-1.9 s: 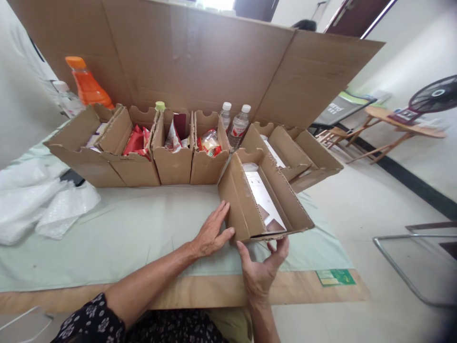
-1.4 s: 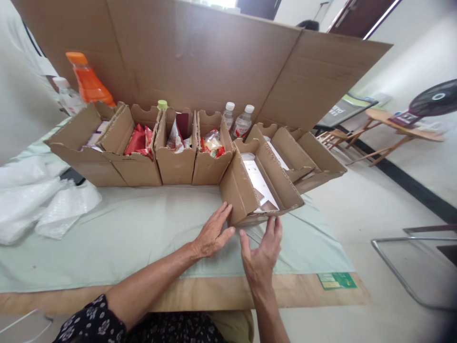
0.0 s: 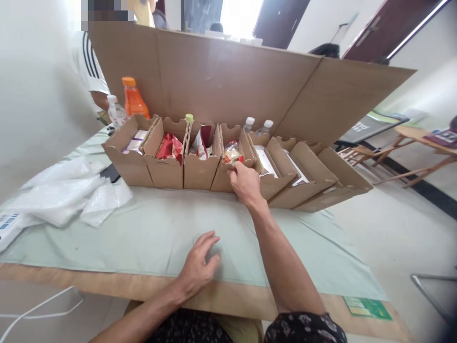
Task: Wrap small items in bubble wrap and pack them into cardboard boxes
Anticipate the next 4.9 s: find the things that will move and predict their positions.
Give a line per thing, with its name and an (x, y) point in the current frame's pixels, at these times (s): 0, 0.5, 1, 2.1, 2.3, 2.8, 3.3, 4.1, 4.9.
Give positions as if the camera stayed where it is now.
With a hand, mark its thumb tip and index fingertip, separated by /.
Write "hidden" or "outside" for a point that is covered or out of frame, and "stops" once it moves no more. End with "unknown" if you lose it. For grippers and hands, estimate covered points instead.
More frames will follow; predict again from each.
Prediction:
cardboard box with rice cracker pack: (234, 158) (256, 240) (260, 239) (235, 194) stops
narrow bubble wrap strip: (106, 202) (106, 202) (106, 202) (104, 199) (123, 199) (209, 270) (210, 244) (209, 241) (201, 249)
left hand: (216, 256)/(220, 239) (196, 248)/(190, 225) (207, 254)/(199, 223) (133, 208)/(132, 197) (141, 218)/(139, 197) (175, 284)/(194, 240) (170, 265)/(174, 247) (196, 256)/(198, 237) (172, 257)/(180, 245)
right hand: (230, 170)/(230, 169) (295, 305)/(284, 297) (274, 288)/(275, 283) (246, 234)/(250, 227) (259, 236)/(261, 228) (219, 293)/(210, 271) (242, 238)/(242, 232) (226, 253)/(225, 238) (225, 271)/(223, 258)

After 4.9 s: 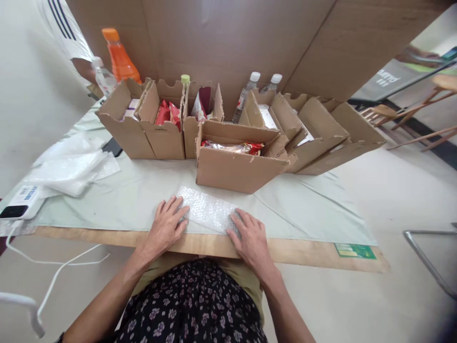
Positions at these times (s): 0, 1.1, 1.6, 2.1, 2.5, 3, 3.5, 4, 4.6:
narrow bubble wrap strip: (208, 210) (211, 237) (209, 228) (206, 216) (206, 217) (206, 218) (207, 216) stops
left hand: (182, 218)/(188, 208) (187, 206)/(197, 202) (197, 204)/(202, 190) (194, 236)/(200, 228) (192, 225)/(194, 224) (192, 226)/(195, 214) (195, 223)/(198, 219) (195, 228)/(201, 223) (191, 222)/(189, 210)
right hand: (230, 227)/(228, 217) (227, 262)/(218, 238) (217, 255)/(206, 246) (217, 236)/(211, 232) (212, 231)/(210, 232) (211, 244)/(204, 236) (217, 227)/(214, 218) (214, 231)/(208, 225) (216, 221)/(212, 213)

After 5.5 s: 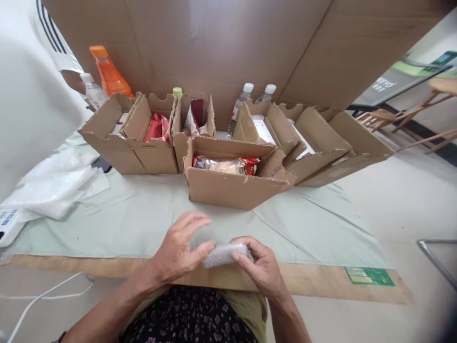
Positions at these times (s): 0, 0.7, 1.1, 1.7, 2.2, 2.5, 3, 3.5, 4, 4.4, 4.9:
cardboard box with rice cracker pack: (233, 172) (238, 180) (237, 180) (233, 177) (232, 174) (231, 199) (247, 206) (244, 197) (211, 179) (207, 175) (214, 176)
narrow bubble wrap strip: (226, 254) (284, 248) (278, 186) (252, 193) (254, 207) (256, 217) (271, 225) (267, 211) (239, 177) (234, 169) (234, 165)
left hand: (211, 239)/(214, 225) (200, 198)/(209, 193) (197, 202)/(210, 195) (200, 198)/(210, 185) (205, 198)/(194, 169) (190, 230)/(183, 201) (203, 243)/(191, 202) (206, 239)/(193, 201) (196, 232)/(176, 199) (201, 240)/(178, 211) (215, 259)/(200, 223)
right hand: (231, 251)/(230, 250) (301, 245)/(294, 236) (289, 171)/(285, 167) (252, 184)/(256, 187) (255, 205)/(264, 187) (250, 235)/(259, 217) (275, 239)/(285, 216) (268, 230)/(275, 221) (241, 188)/(256, 170) (237, 181)/(248, 163) (237, 181)/(243, 162)

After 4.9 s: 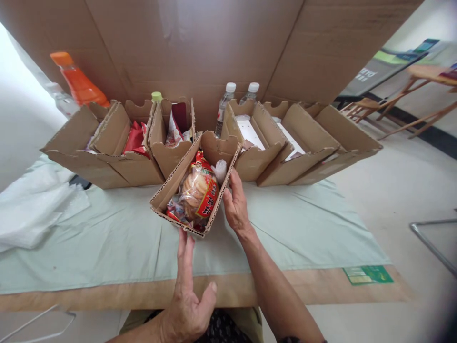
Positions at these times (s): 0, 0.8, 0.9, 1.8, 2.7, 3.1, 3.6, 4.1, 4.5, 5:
cardboard box with rice cracker pack: (197, 186) (217, 158) (216, 148) (210, 138) (210, 138) (210, 138) (210, 138) (210, 138) (211, 135) (209, 129)
cardboard box with red-and-white pouches: (172, 133) (172, 133) (172, 133) (172, 133) (165, 185) (237, 244) (238, 230) (203, 205) stops
narrow bubble wrap strip: (220, 171) (220, 143) (219, 135) (208, 128) stops
left hand: (205, 277)/(185, 240) (238, 233)/(231, 197) (236, 215)/(227, 183) (214, 225)/(214, 204) (155, 250)/(142, 229) (159, 261)/(141, 232) (187, 255)/(185, 231) (165, 228)/(161, 217) (169, 230)/(164, 214) (169, 229)/(161, 213)
right hand: (223, 190)/(228, 167) (243, 186)/(229, 184) (245, 185)/(232, 183) (235, 187)/(227, 188) (190, 215)/(187, 216) (335, 299)/(334, 272) (257, 270)/(262, 243) (273, 190)/(268, 176) (225, 151)/(228, 155) (267, 145)/(263, 142)

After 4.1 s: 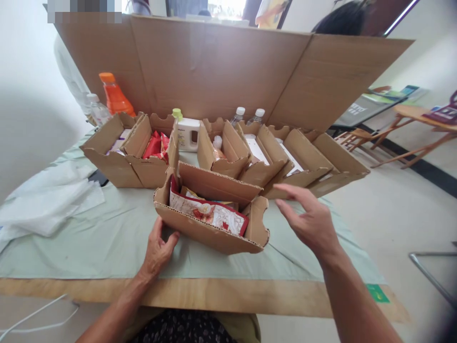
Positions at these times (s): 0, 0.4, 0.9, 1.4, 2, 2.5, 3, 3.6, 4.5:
cardboard box with red-and-white pouches: (212, 210) (214, 211) (214, 211) (231, 196) stops
wide bubble wrap sheet: hidden hidden hidden (49, 199) (49, 199) (33, 194) (20, 199) (148, 238) (149, 255)
left hand: (175, 228)/(171, 218) (177, 231)/(173, 216) (177, 230)/(171, 214) (198, 228)/(192, 208) (100, 211)/(99, 200) (47, 202)/(11, 194) (26, 208)/(23, 204) (168, 285)/(172, 275) (144, 256)/(149, 242)
right hand: (277, 199)/(272, 187) (235, 163)/(236, 167) (273, 161)/(270, 158) (265, 210)/(254, 203) (253, 217)/(252, 224) (249, 215)/(254, 223) (248, 215)/(251, 220) (207, 265)/(210, 249) (151, 261)/(149, 267)

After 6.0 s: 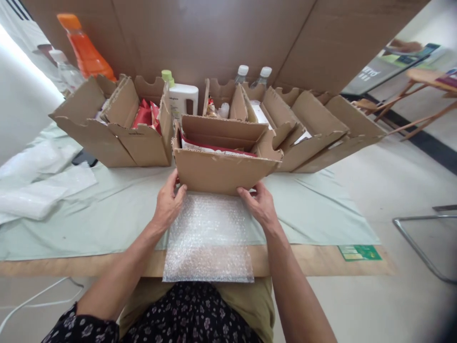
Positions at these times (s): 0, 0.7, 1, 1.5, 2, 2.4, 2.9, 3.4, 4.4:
left hand: (186, 186)/(183, 167) (195, 238)/(200, 214) (179, 286)/(191, 244) (179, 236)/(178, 242) (178, 228)/(176, 227) (179, 262)/(169, 227) (191, 285)/(198, 259) (188, 265)/(198, 248) (190, 265)/(201, 255)
right hand: (240, 186)/(242, 180) (237, 237)/(237, 218) (241, 278)/(234, 257) (246, 235)/(244, 236) (235, 227)/(236, 225) (228, 214)/(221, 202) (205, 289)/(193, 263) (215, 274)/(208, 267) (217, 257)/(206, 248)

